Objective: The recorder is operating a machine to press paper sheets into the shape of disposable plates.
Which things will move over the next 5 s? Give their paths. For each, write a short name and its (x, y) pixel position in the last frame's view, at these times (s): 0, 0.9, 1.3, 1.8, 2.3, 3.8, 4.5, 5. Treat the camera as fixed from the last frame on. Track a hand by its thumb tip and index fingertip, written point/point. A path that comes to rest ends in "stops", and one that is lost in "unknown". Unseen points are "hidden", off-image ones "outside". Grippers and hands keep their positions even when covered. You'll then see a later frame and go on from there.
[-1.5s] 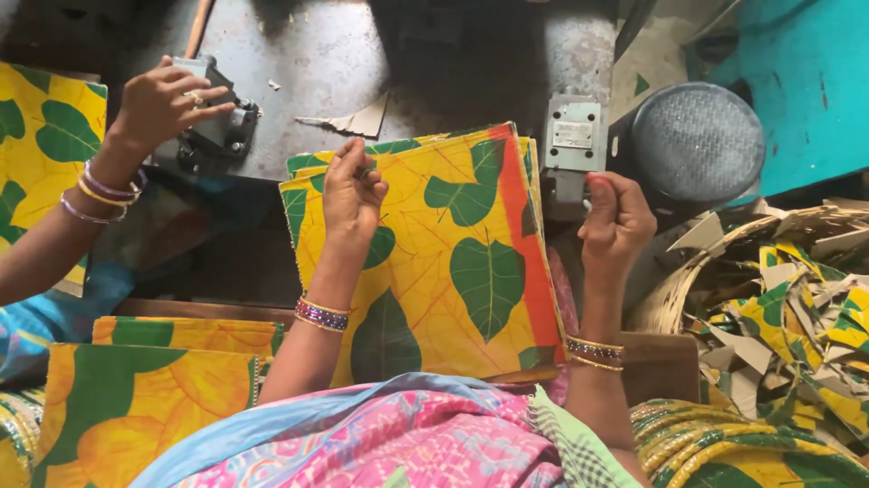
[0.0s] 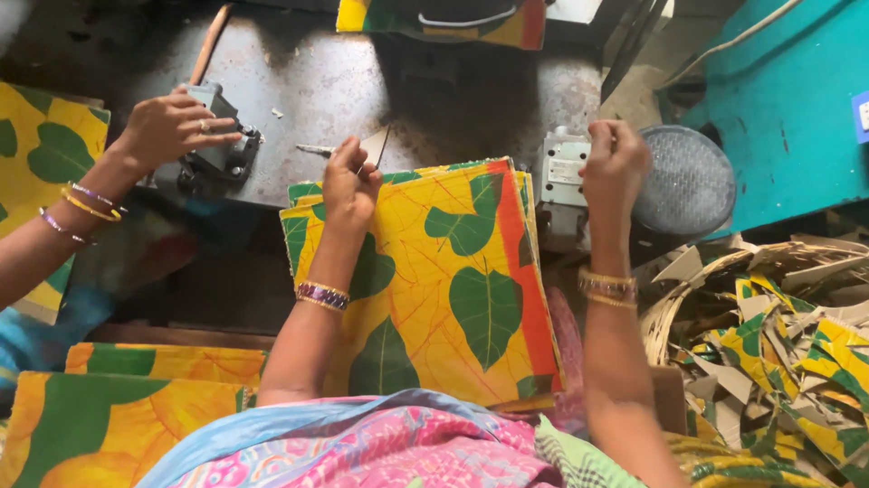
black valve lever: (587, 203) (592, 207) (579, 207) (583, 224) (590, 223) (588, 224) (586, 226) (585, 201)
left hand: (352, 138)/(350, 140) (379, 36)/(378, 46) (340, 91)/(340, 88) (359, 227)/(352, 218) (435, 331)/(427, 319) (460, 368)/(451, 351) stops
right hand: (599, 121)/(592, 129) (596, 117)/(597, 123) (594, 187)/(585, 185) (599, 202)/(587, 196) (601, 206)/(588, 201) (598, 208)/(587, 203) (585, 225)/(583, 218) (674, 204)/(721, 178)

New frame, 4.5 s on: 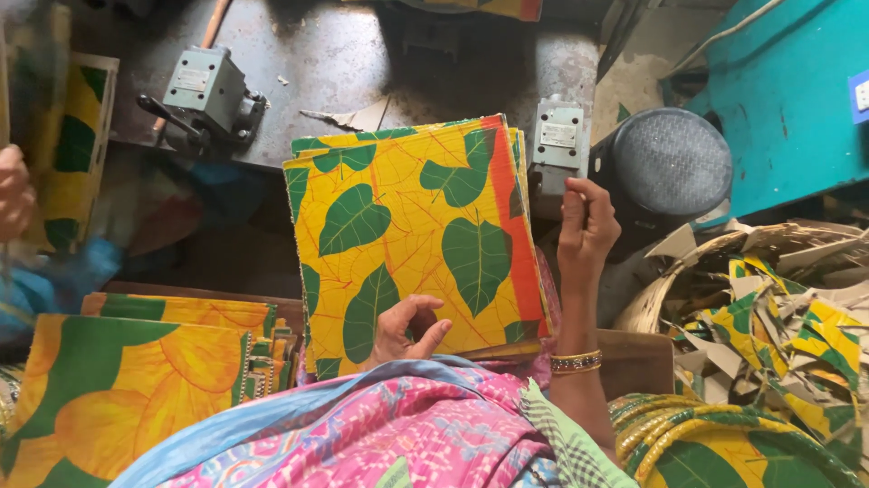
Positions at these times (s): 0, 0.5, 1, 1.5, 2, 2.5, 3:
yellow leaf-print paper plate sheet: (455, 5) (455, 5) (455, 5) (455, 5) (455, 5) (428, 10) outside
black valve lever: (573, 192) (572, 167) hidden hidden hidden (564, 182) hidden
left hand: (446, 325)/(438, 307) (442, 326)/(434, 307) (436, 320)/(430, 301) (458, 255)/(450, 238) (378, 34)/(379, 43) (354, 2)/(356, 15) (173, 30)/(172, 29)
right hand: (572, 192)/(570, 185) (656, 168)/(702, 145) (530, 118)/(558, 93) (556, 70)/(576, 73) (564, 75)/(575, 87) (560, 78)/(570, 88) (573, 74)/(581, 84)

